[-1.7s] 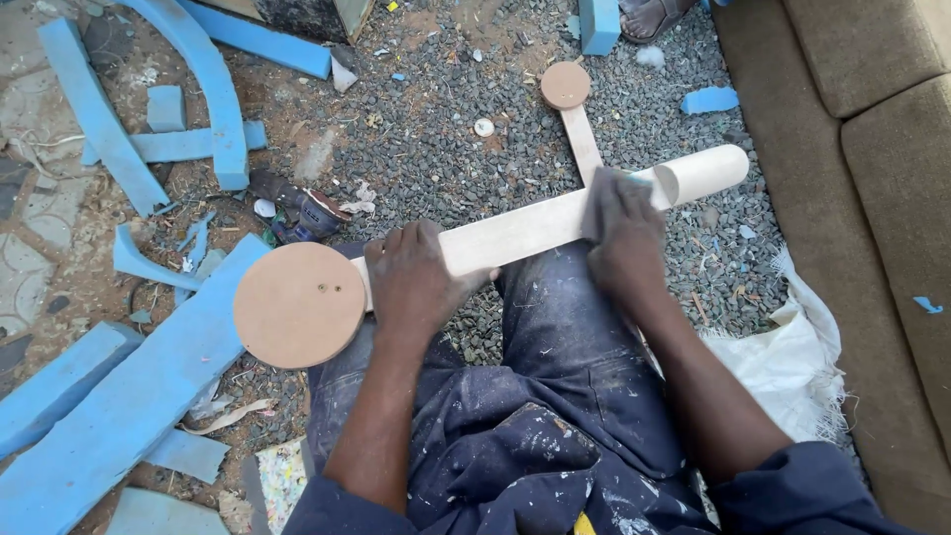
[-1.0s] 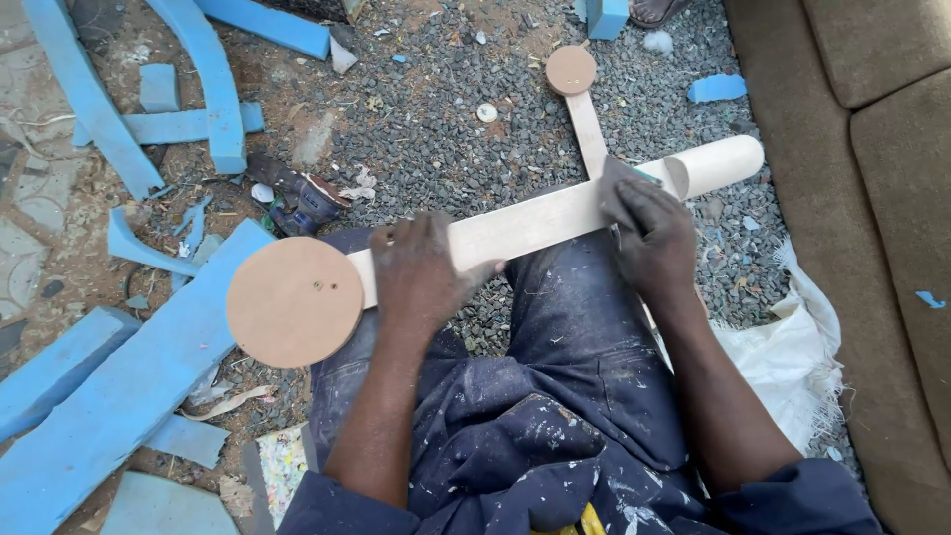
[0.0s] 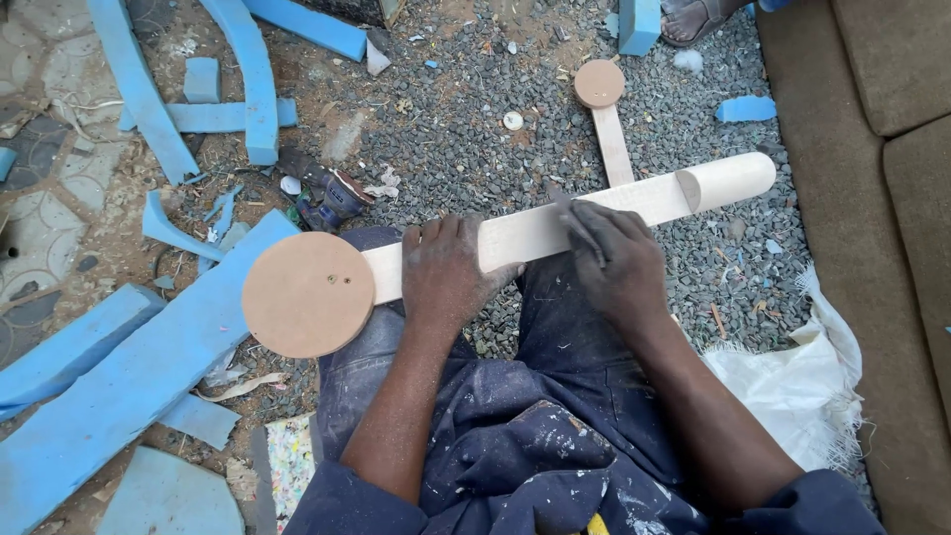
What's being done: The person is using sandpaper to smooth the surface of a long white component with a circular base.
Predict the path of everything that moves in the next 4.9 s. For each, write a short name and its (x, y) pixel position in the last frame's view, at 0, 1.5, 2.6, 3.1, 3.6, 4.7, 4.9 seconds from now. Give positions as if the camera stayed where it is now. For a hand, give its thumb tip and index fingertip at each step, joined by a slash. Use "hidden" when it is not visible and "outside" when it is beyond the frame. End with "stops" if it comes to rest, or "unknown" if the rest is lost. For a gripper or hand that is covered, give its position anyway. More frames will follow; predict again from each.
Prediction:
long white wooden leg with round base: (517, 238) (509, 241) (512, 239) (510, 238) (507, 235) (499, 253) (496, 256)
dark gray sandpaper: (572, 220) (584, 212) (565, 235) (622, 217) (591, 219) (570, 236) (602, 227)
left hand: (513, 270)/(474, 226) (517, 263)/(471, 225) (483, 278)/(463, 230) (478, 275)/(459, 228) (479, 265)/(454, 231) (477, 293)/(468, 267) (474, 294)/(466, 269)
right hand: (574, 237)/(574, 208) (592, 226)/(593, 189) (556, 276)/(555, 219) (605, 234)/(617, 191) (563, 259)/(583, 201) (562, 274)/(567, 204) (611, 259)/(605, 196)

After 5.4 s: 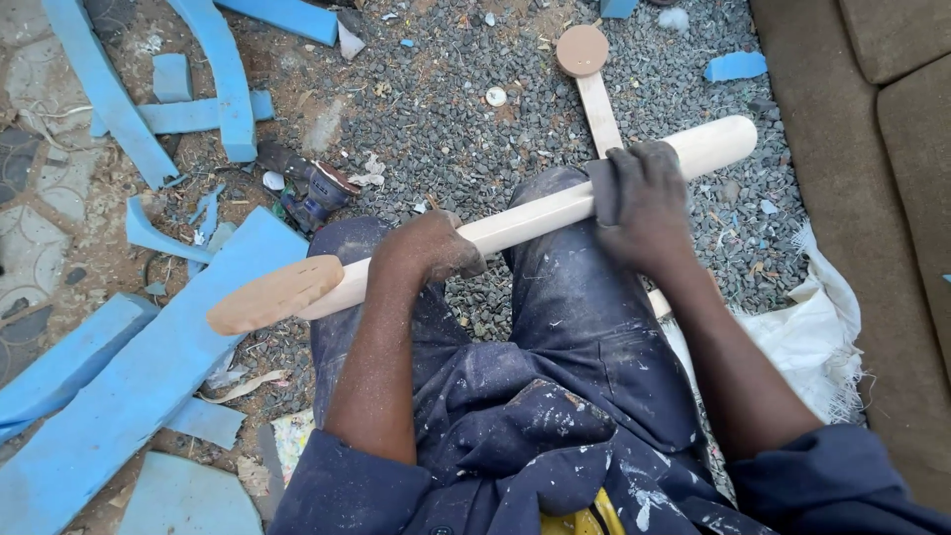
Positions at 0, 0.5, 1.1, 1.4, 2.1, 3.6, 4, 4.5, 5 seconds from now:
long white wooden leg with round base: (493, 233) (496, 231) (494, 230) (494, 234) (492, 228) (495, 245) (532, 231) (529, 230) (538, 239)
dark gray sandpaper: (605, 190) (564, 209) (570, 208) (504, 242) (612, 191) (581, 208) (391, 283) (386, 281) (440, 280)
left hand: (472, 270)/(462, 247) (470, 275)/(463, 248) (471, 273)/(461, 243) (470, 264)/(461, 237) (467, 270)/(456, 244) (266, 271)/(265, 338) (248, 220)/(268, 277) (270, 227)/(275, 264) (329, 266)/(308, 276)
right hand: (604, 226)/(614, 152) (558, 239)/(565, 173) (559, 232)/(567, 170) (504, 273)/(497, 202) (611, 229)/(612, 151) (571, 248)/(582, 166) (395, 317)/(375, 235) (384, 327)/(384, 237) (425, 358)/(415, 251)

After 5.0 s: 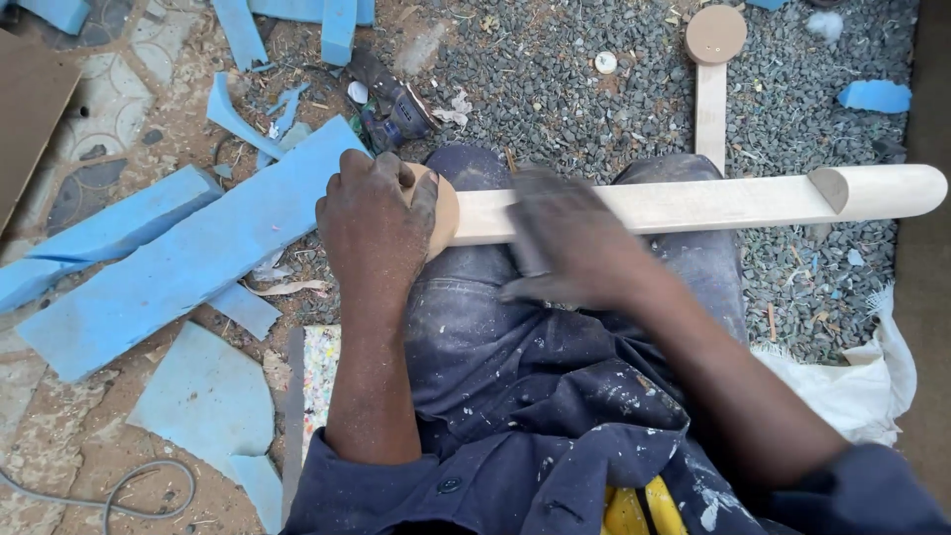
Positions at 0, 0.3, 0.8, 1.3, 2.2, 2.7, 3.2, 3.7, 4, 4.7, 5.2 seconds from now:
long white wooden leg with round base: (654, 208) (630, 209) (641, 212) (638, 208) (623, 200) (627, 198) (628, 196) (623, 200) (616, 198) (619, 201) (634, 194)
dark gray sandpaper: (532, 226) (587, 228) (528, 251) (551, 239) (490, 239) (475, 230) (486, 251) (477, 234) (658, 227) (664, 211) (547, 179)
left hand: (427, 181)/(403, 186) (441, 186)/(424, 172) (432, 173)/(428, 156) (435, 162)/(418, 168) (414, 154)/(398, 166) (413, 160)/(398, 165) (415, 159)/(399, 165) (428, 159)/(405, 161) (425, 159)/(417, 170) (434, 161)/(421, 178) (437, 166)/(431, 170)
right hand: (498, 300)/(511, 189) (559, 295)/(582, 178) (537, 288)/(508, 204) (546, 213)/(550, 163) (472, 223)/(492, 179) (458, 206)/(477, 177) (475, 226)/(493, 196) (464, 217)/(477, 181) (636, 205)/(655, 188) (645, 194)/(670, 159) (528, 168)/(553, 125)

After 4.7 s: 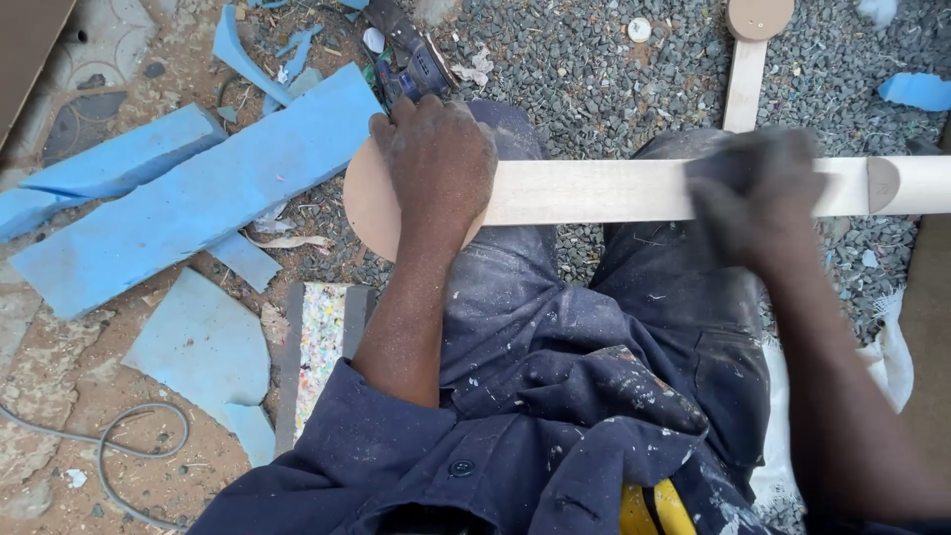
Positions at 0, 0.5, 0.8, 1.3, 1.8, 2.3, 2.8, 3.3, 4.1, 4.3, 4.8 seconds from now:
long white wooden leg with round base: (672, 190) (689, 184) (686, 182) (676, 185) (687, 179) (675, 179) (677, 180) (675, 178) (675, 185) stops
dark gray sandpaper: (716, 205) (594, 159) (662, 168) (747, 177) (753, 170) (782, 162) (723, 199) (645, 200) (673, 181) (651, 183) (672, 202)
left hand: (477, 127)/(460, 143) (480, 131)/(473, 136) (481, 126)/(476, 138) (468, 135)/(474, 152) (485, 121)/(481, 128) (467, 125)/(470, 137) (478, 131)/(479, 136) (480, 125)/(475, 136) (504, 133)/(497, 136) (550, 176)/(529, 164) (593, 229)/(591, 169)
right hand: (698, 186)/(731, 150) (576, 145)/(609, 100) (646, 146)/(646, 129) (746, 148)/(787, 108) (756, 129)/(812, 95) (780, 142)/(829, 116) (658, 263)/(708, 171) (634, 264)/(617, 201) (657, 252)/(646, 171) (657, 264)/(611, 179) (664, 278)/(623, 200)

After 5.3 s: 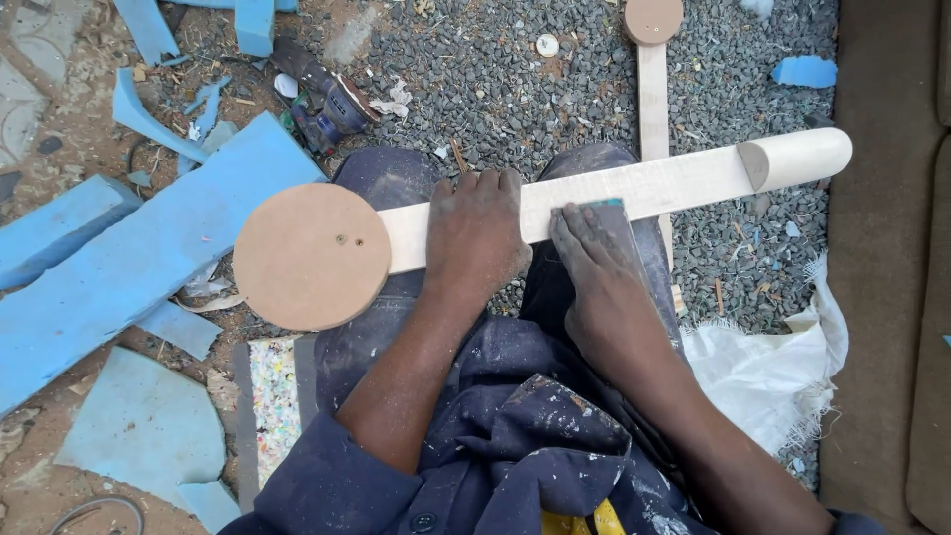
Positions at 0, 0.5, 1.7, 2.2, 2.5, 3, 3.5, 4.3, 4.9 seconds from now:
long white wooden leg with round base: (562, 202) (550, 207) (529, 209) (529, 213) (530, 213) (546, 210) (558, 213) (566, 219) (557, 219)
dark gray sandpaper: (603, 227) (602, 180) (606, 219) (612, 193) (613, 220) (680, 199) (682, 207) (637, 192) (665, 174)
left hand: (510, 239)/(502, 190) (512, 227)/(505, 190) (489, 226)/(492, 193) (496, 231)/(496, 198) (498, 235)/(496, 199) (501, 238)/(501, 196) (545, 246)/(532, 187) (444, 169)/(467, 189) (422, 194)/(426, 161)
right hand: (598, 303)/(554, 221) (591, 244)/(552, 175) (595, 279)/(567, 213) (580, 234)/(568, 176) (583, 260)/(571, 207) (654, 249)/(645, 176) (651, 261)/(648, 187) (626, 251)/(604, 190) (656, 231)/(638, 153)

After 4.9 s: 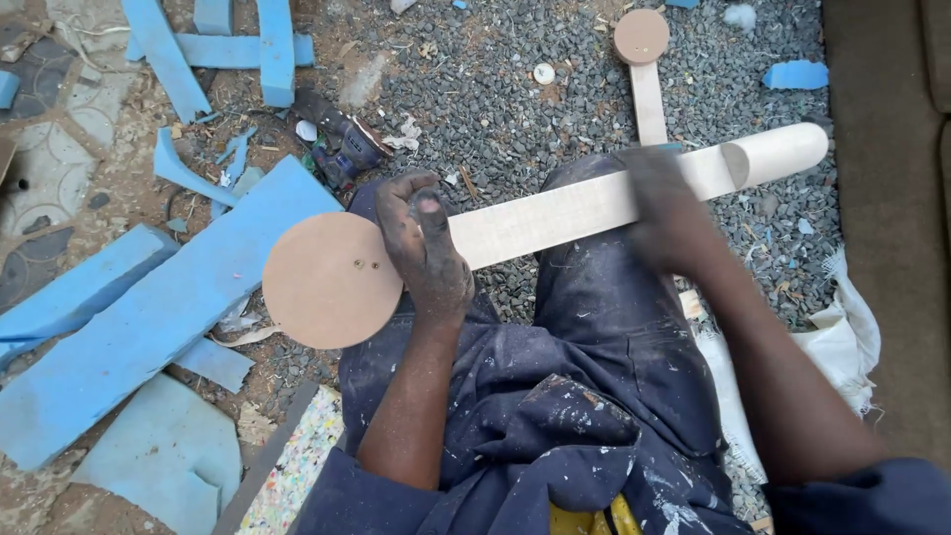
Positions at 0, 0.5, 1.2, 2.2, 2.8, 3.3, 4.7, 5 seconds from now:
long white wooden leg with round base: (550, 218) (566, 217) (511, 237) (502, 241) (511, 239) stops
dark gray sandpaper: (651, 172) (649, 202) (619, 231) (600, 217) (611, 231) (642, 205) (646, 194) (650, 188)
left hand: (425, 206)/(428, 181) (555, 257)/(554, 191) (562, 254)/(548, 201) (558, 243)/(539, 214) (561, 248)/(543, 215) (569, 209)/(560, 174) (563, 190)/(562, 170) (565, 190)/(560, 172)
right hand: (650, 227)/(624, 157) (634, 267)/(613, 198) (606, 289)/(625, 217) (609, 255)/(609, 215) (605, 297)/(613, 217) (633, 232)/(636, 186) (636, 257)/(609, 179) (651, 241)/(613, 176)

